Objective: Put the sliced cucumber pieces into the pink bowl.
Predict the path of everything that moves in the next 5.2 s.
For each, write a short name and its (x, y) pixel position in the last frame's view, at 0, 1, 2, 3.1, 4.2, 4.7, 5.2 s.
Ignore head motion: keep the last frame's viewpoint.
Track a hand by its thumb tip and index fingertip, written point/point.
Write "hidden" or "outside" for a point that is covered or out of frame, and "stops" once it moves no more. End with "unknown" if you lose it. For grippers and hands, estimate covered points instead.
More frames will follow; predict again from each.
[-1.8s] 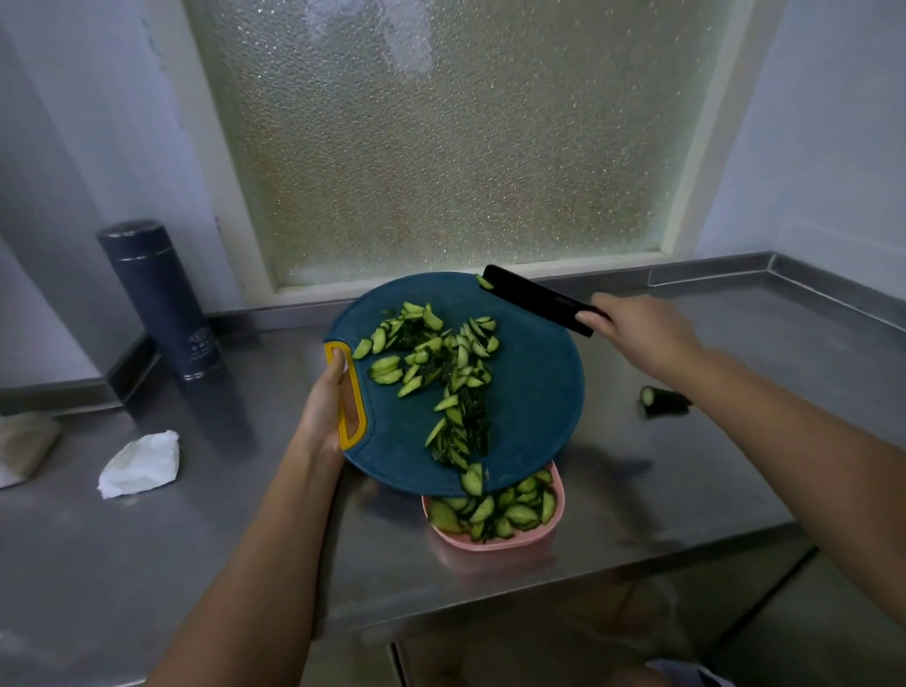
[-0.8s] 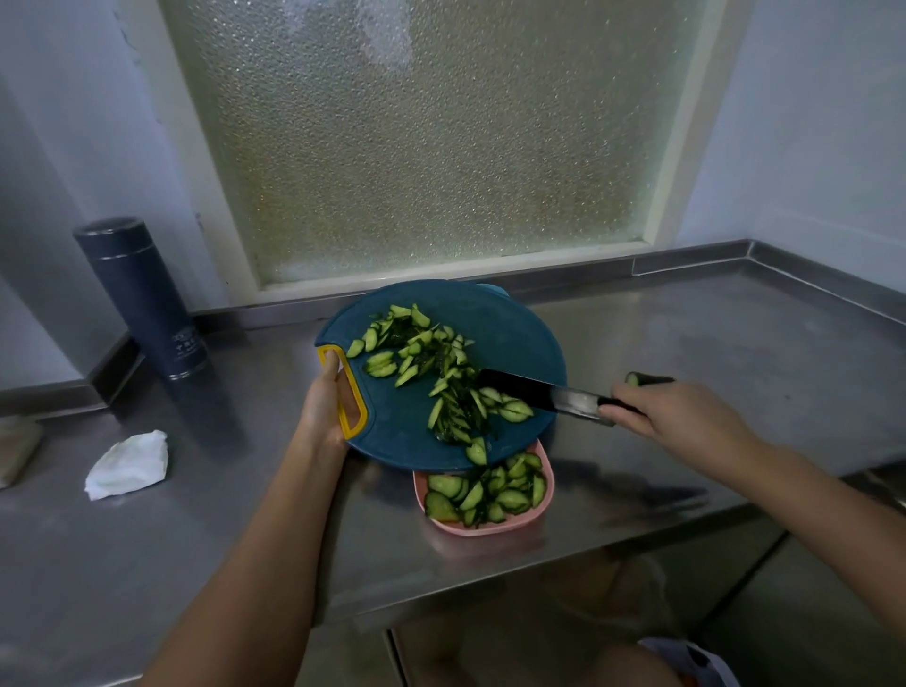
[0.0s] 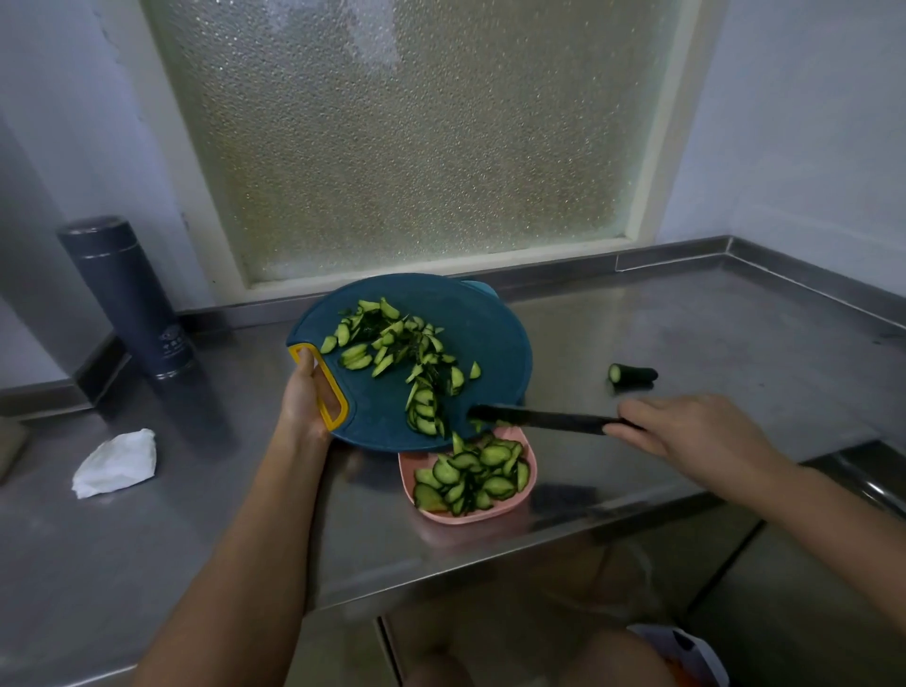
round teal cutting board with yellow handle: (412, 363) (429, 368) (406, 354) (418, 348) (423, 344) (401, 327) (416, 320)
black kitchen knife: (569, 422) (524, 356) (563, 430) (499, 352) (539, 406) (534, 416) (546, 397)
pile of cucumber slices: (411, 357) (421, 363) (395, 356) (414, 358) (392, 325) (365, 312) (377, 306)
left hand: (315, 347)/(360, 339) (325, 347)/(368, 344) (312, 347)/(351, 336) (324, 340)/(368, 327) (330, 337)/(374, 325) (309, 335)/(348, 318) (317, 326)/(367, 309)
right hand: (610, 416)/(641, 428) (553, 360)/(572, 362) (598, 430)/(631, 437) (529, 344)/(537, 344) (572, 403)/(592, 408) (570, 404)/(592, 412) (580, 388)/(605, 396)

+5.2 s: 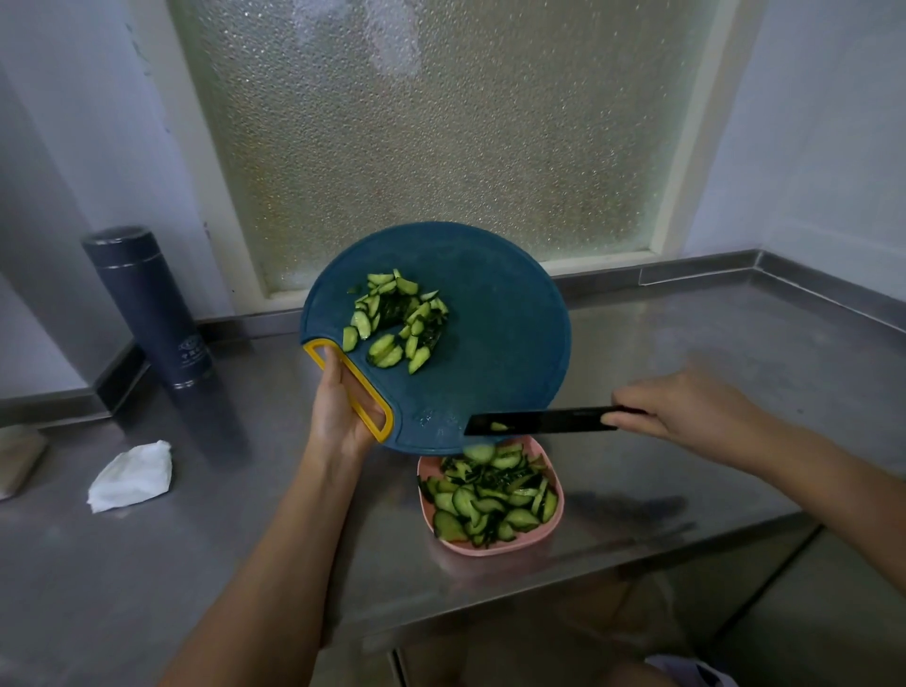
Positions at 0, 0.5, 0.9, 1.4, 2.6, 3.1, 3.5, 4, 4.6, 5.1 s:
round teal cutting board with yellow handle: (437, 337) (456, 348) (466, 355) (466, 357) (473, 367) (479, 369) (498, 371) (509, 367) (516, 360) (500, 363)
black kitchen knife: (572, 421) (536, 279) (460, 247) (464, 270) (507, 320) (511, 316) (536, 321) (559, 321) (569, 310) (559, 343)
pile of cucumber slices: (398, 322) (414, 325) (422, 326) (426, 331) (447, 372) (454, 376) (477, 375) (494, 379) (492, 366) (489, 383)
left hand: (336, 341)/(387, 325) (353, 340)/(408, 326) (361, 339)/(418, 331) (360, 340)/(415, 330) (380, 348)/(422, 344) (396, 356)/(435, 355) (411, 352)/(455, 352) (426, 352)/(479, 357) (424, 346)/(474, 342) (432, 347)/(472, 350)
right hand: (610, 414)/(635, 421) (559, 289)/(583, 296) (467, 242)/(478, 236) (481, 265)/(477, 263) (524, 312)/(516, 309) (529, 313)/(521, 311) (554, 316)/(546, 316) (579, 316)/(570, 314) (589, 307)/(582, 304) (578, 334)/(568, 341)

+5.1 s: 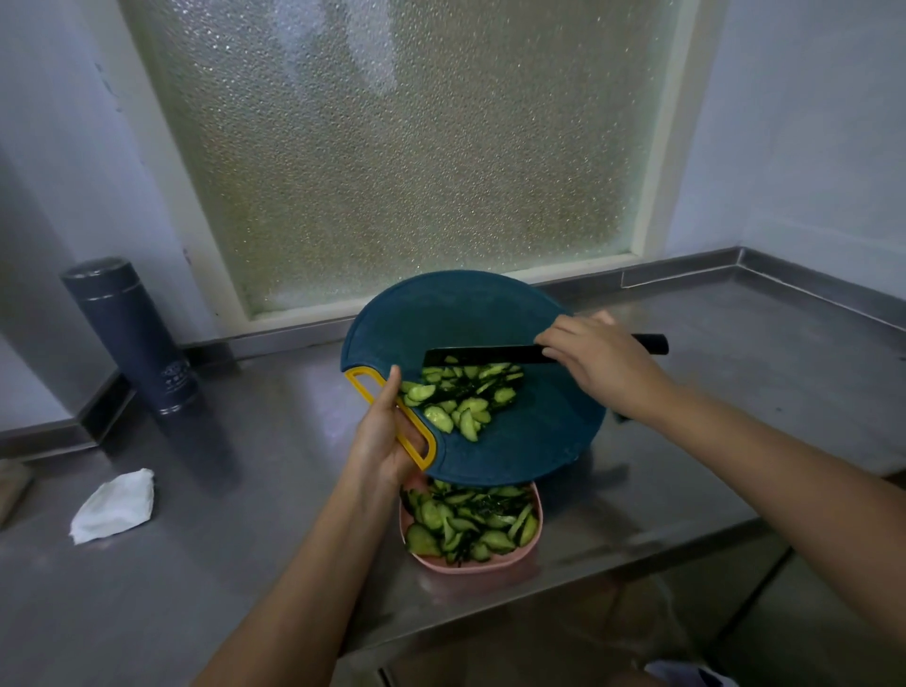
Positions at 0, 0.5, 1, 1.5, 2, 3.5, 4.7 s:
round teal cutting board with yellow handle: (473, 377) (469, 377) (483, 377) (476, 380) (451, 377) (465, 357) (449, 365)
black kitchen knife: (529, 354) (538, 376) (599, 346) (605, 388) (572, 422) (579, 441) (551, 391)
pile of cucumber slices: (463, 397) (466, 405) (473, 409) (471, 411) (451, 418) (461, 479) (468, 508)
left hand: (405, 364)/(445, 365) (402, 369)/(436, 366) (408, 370)/(445, 369) (385, 371)/(435, 367) (366, 374)/(416, 371) (378, 361)/(432, 356) (364, 377)/(412, 373)
right hand: (546, 345)/(539, 351) (554, 374)/(547, 371) (620, 349)/(616, 349) (628, 397)/(620, 394) (592, 418)/(586, 418) (604, 458)/(601, 459) (572, 391)/(566, 389)

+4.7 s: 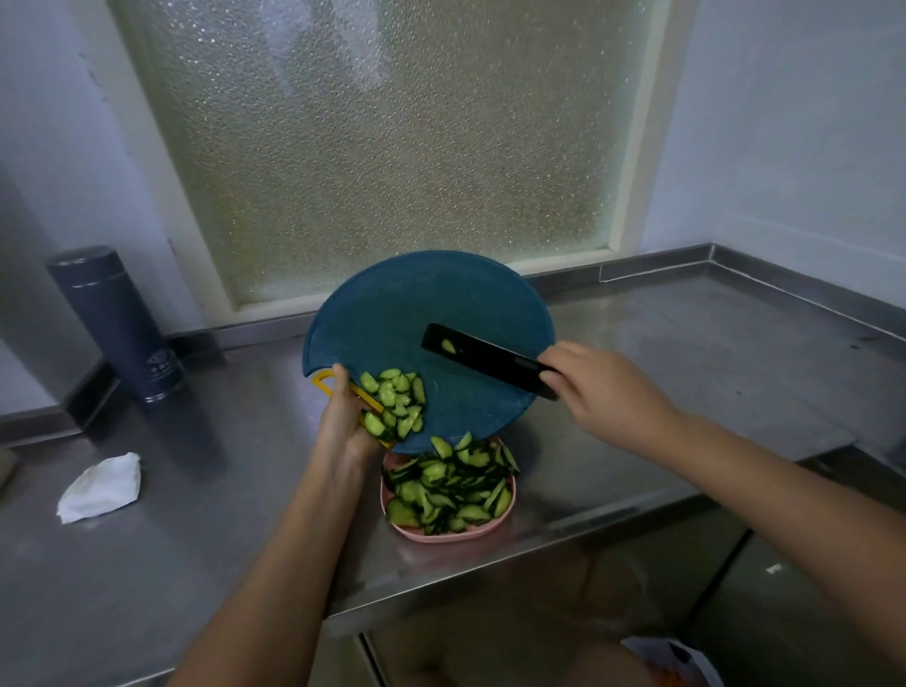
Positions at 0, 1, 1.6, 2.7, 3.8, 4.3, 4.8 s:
round teal cutting board with yellow handle: (430, 351) (459, 338) (454, 340) (449, 338) (451, 324) (464, 333) (470, 334)
black kitchen knife: (524, 373) (531, 351) (492, 357) (511, 402) (544, 399) (570, 355) (587, 349)
left hand: (348, 362)/(394, 359) (380, 348)/(429, 345) (370, 352)/(426, 349) (372, 349)/(411, 345) (369, 343)/(408, 342) (371, 351)/(415, 341) (383, 344)/(408, 336)
right hand: (543, 372)/(538, 370) (547, 344)/(544, 347) (501, 344)/(502, 347) (530, 396)/(524, 396) (564, 396)/(558, 403) (584, 354)/(573, 363) (599, 345)/(586, 355)

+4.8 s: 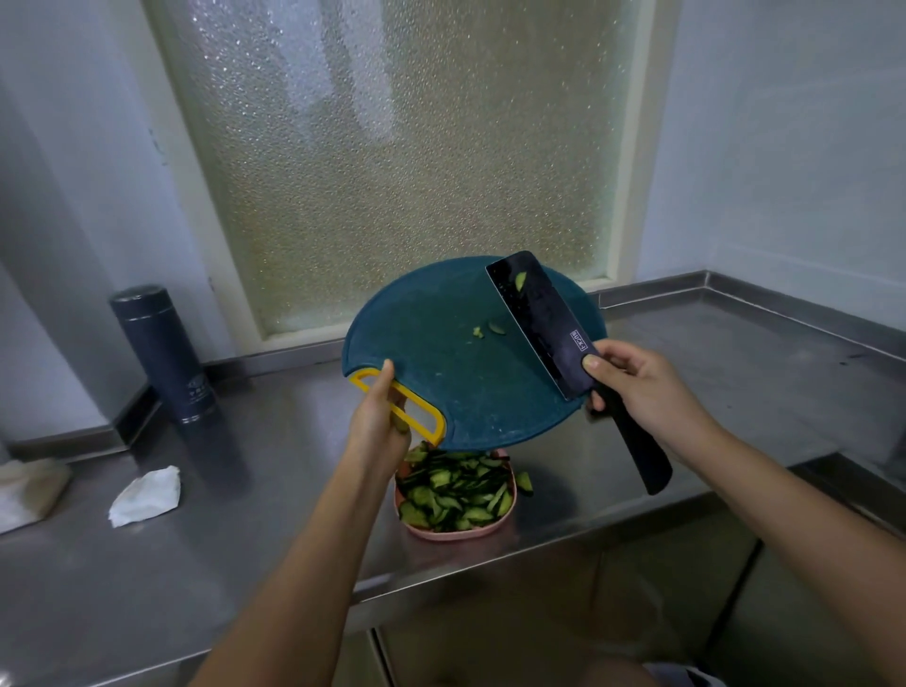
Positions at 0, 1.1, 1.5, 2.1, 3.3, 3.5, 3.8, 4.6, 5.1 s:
round teal cutting board with yellow handle: (473, 353) (400, 360) (420, 388) (410, 376) (360, 376) (349, 389) (312, 385) (310, 432) (310, 432)
black kitchen knife: (573, 361) (543, 337) (524, 347) (549, 393) (537, 408) (542, 416) (535, 403) (553, 416) (571, 421)
left hand: (396, 362)/(418, 355) (334, 370)/(351, 365) (326, 367)/(353, 363) (329, 365)/(353, 361) (302, 386)/(302, 391) (293, 402)/(295, 408) (257, 408)/(260, 410) (366, 398)/(377, 405) (487, 486)/(487, 426)
right hand: (584, 358)/(571, 366) (549, 330)/(548, 340) (530, 337)/(533, 349) (552, 390)/(555, 398) (541, 394)/(533, 403) (548, 399)/(539, 409) (540, 390)/(532, 399) (555, 403)/(550, 405) (574, 409)/(569, 414)

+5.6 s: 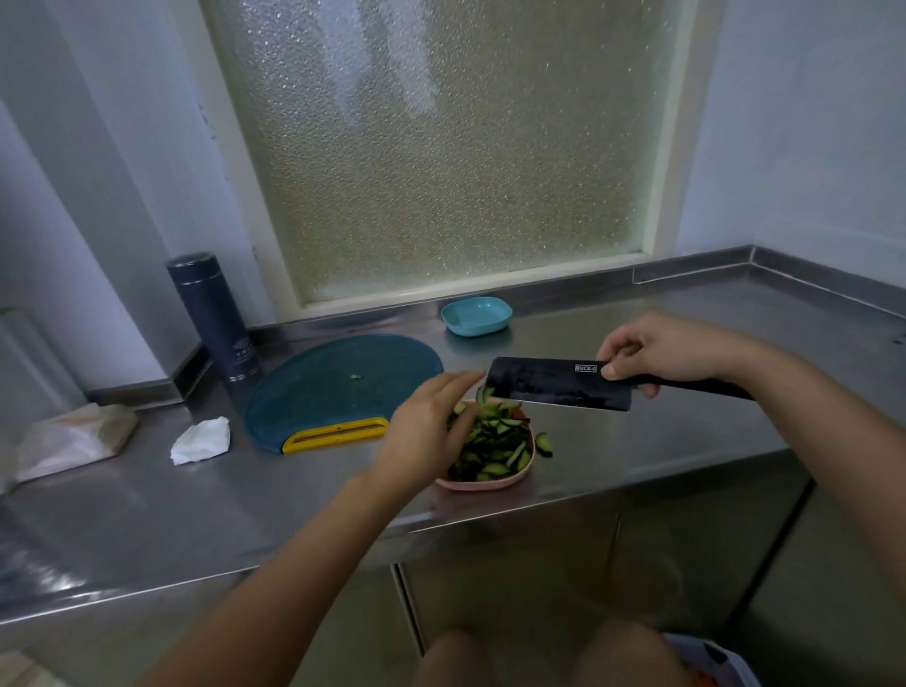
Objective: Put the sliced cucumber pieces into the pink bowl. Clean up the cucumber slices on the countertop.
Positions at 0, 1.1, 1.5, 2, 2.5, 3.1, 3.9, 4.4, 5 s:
round teal cutting board with yellow handle: (345, 392) (345, 392) (345, 392) (345, 392) (345, 392) (345, 392) (345, 389) (394, 479) (364, 509)
black kitchen knife: (595, 382) (596, 387) (585, 388) (584, 329) (623, 296) (624, 307) (553, 340) (542, 399) (528, 441)
pink bowl: (488, 449) (488, 449) (486, 443) (432, 339) (505, 297) (542, 299) stops
pile of cucumber slices: (490, 443) (490, 443) (486, 438) (430, 332) (504, 292) (541, 294) stops
left hand: (477, 400)/(482, 365) (413, 435)/(407, 449) (435, 454)/(443, 457) (387, 361)/(397, 362) (470, 318)/(476, 316) (529, 318)/(527, 318) (363, 405)/(324, 388) (337, 490)/(291, 481) (252, 551)/(218, 612)
right hand: (603, 373)/(598, 377) (603, 378)/(599, 383) (592, 381)/(587, 384) (587, 321)/(579, 316) (624, 288)/(620, 281) (627, 301)/(622, 298) (543, 345)/(546, 352) (533, 415)/(533, 420) (520, 456)/(522, 468)

